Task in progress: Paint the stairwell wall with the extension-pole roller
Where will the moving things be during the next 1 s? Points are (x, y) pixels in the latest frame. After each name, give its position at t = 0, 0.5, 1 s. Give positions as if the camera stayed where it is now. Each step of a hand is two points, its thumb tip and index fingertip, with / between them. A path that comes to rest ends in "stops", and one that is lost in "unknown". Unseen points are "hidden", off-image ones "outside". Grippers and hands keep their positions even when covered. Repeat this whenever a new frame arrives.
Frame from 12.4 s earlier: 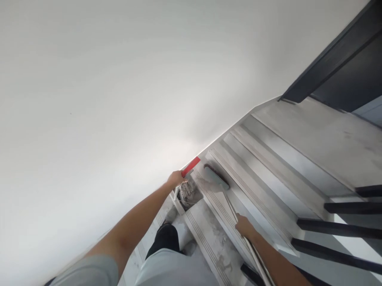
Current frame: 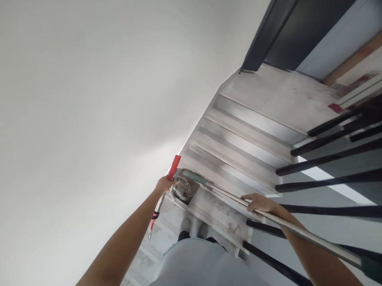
long-handled broom with green head: (242, 202) (235, 222) (244, 224)
dustpan with long red-grip handle: (181, 187) (184, 189) (182, 198)
left hand: (178, 183)/(174, 182) (180, 183)/(175, 181) (172, 204)/(165, 204)
right hand: (251, 211)/(241, 202) (241, 232)/(239, 229) (263, 249)/(248, 235)

